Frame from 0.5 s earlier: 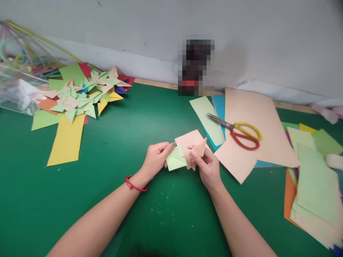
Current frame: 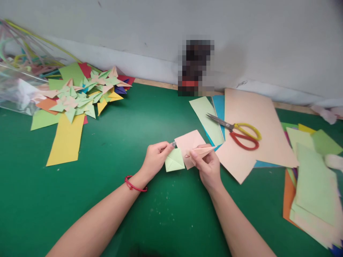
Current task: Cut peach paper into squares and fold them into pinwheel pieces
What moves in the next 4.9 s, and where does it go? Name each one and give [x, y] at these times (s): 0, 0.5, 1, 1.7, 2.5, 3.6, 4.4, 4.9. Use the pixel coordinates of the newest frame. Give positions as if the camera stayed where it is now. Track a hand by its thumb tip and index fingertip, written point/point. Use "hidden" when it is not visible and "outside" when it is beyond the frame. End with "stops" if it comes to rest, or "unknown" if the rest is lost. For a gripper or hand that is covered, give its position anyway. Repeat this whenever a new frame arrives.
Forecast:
folded light green paper piece: [174, 160] [174, 159] [173, 157] [171, 156] [172, 153] [174, 154] [175, 153] [180, 147]
folded peach paper piece: [197, 154] [197, 155] [197, 157] [194, 162] [199, 161] [198, 158] [199, 160] [203, 157]
left hand: [174, 144]/[168, 156] [174, 144]/[175, 141] [172, 141]/[175, 141] [171, 139]/[173, 139] [174, 143]/[174, 134] [176, 146]/[179, 140] [171, 143]/[175, 139] [177, 149]/[181, 149]
right hand: [192, 152]/[197, 150] [192, 154]/[196, 151] [186, 157]/[194, 154] [185, 161]/[187, 163] [188, 160]/[188, 161] [189, 155]/[192, 157] [187, 156]/[190, 155] [191, 152]/[195, 151]

